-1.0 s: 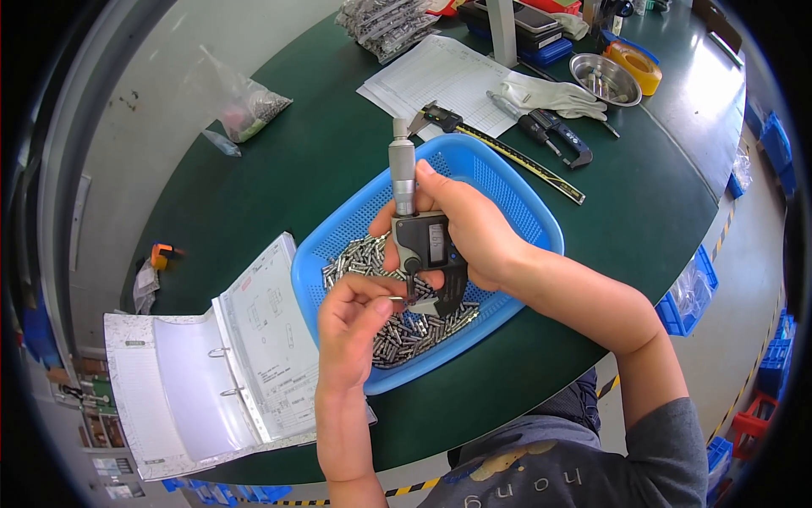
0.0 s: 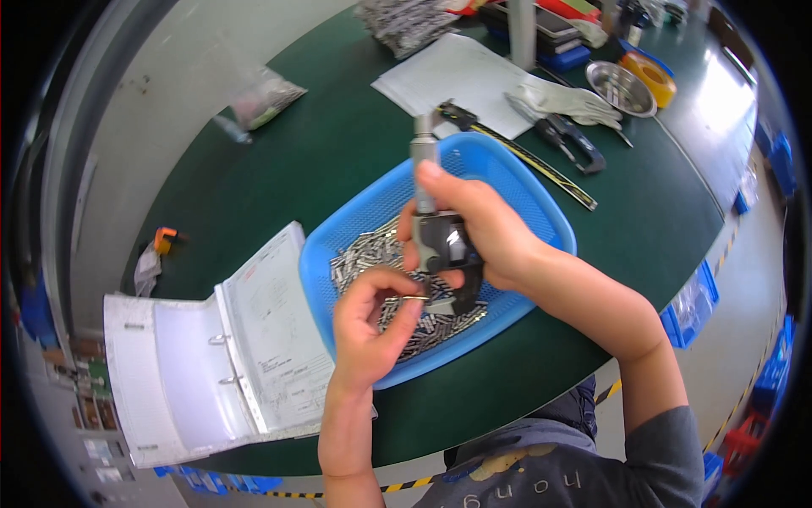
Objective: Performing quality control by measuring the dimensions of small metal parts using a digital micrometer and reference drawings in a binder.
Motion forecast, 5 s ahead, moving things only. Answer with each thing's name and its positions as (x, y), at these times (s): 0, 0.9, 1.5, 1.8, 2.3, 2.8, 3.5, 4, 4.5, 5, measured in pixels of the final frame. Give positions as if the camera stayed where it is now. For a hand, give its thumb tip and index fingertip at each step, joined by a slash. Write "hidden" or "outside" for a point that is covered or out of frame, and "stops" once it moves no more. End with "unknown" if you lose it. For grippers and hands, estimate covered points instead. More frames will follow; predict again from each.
digital micrometer: (440, 236) (464, 217) (450, 232) (443, 236) stops
left hand: (417, 303)/(410, 287) (432, 297)/(423, 289) (422, 299)/(416, 292) (420, 301)/(414, 300) (410, 296)/(406, 291) (411, 297)/(409, 291) (400, 294)/(395, 286) (410, 301)/(405, 280) (416, 306)/(409, 287) (417, 301)/(415, 297)
right hand: (428, 161)/(404, 233) (481, 141)/(429, 200) (456, 160)/(412, 223) (442, 160)/(407, 231) (434, 161)/(407, 233) (445, 158)/(402, 226) (445, 156)/(400, 225) (452, 159)/(403, 225) (431, 162)/(405, 233) (442, 160)/(401, 231)

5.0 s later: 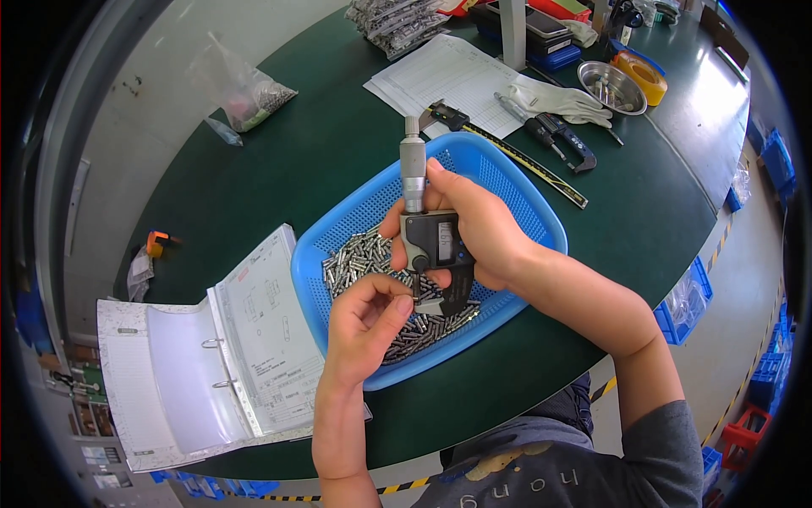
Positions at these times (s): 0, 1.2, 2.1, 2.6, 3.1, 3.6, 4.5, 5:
digital micrometer: (428, 235) (436, 213) (431, 217) (443, 217) (440, 225) (437, 230) (433, 228) (429, 238)
left hand: (409, 300)/(406, 297) (396, 303)/(389, 297) (396, 289)/(392, 276) (404, 285)/(399, 278) (405, 292)/(397, 278) (407, 300)/(399, 284) (398, 300)/(394, 278) (404, 304)/(392, 286)
right hand: (431, 159)/(391, 231) (459, 142)/(405, 194) (449, 145)/(398, 202) (456, 146)/(407, 202) (448, 153)/(405, 215) (436, 151)/(401, 224) (445, 154)/(395, 217) (429, 162)/(393, 234)

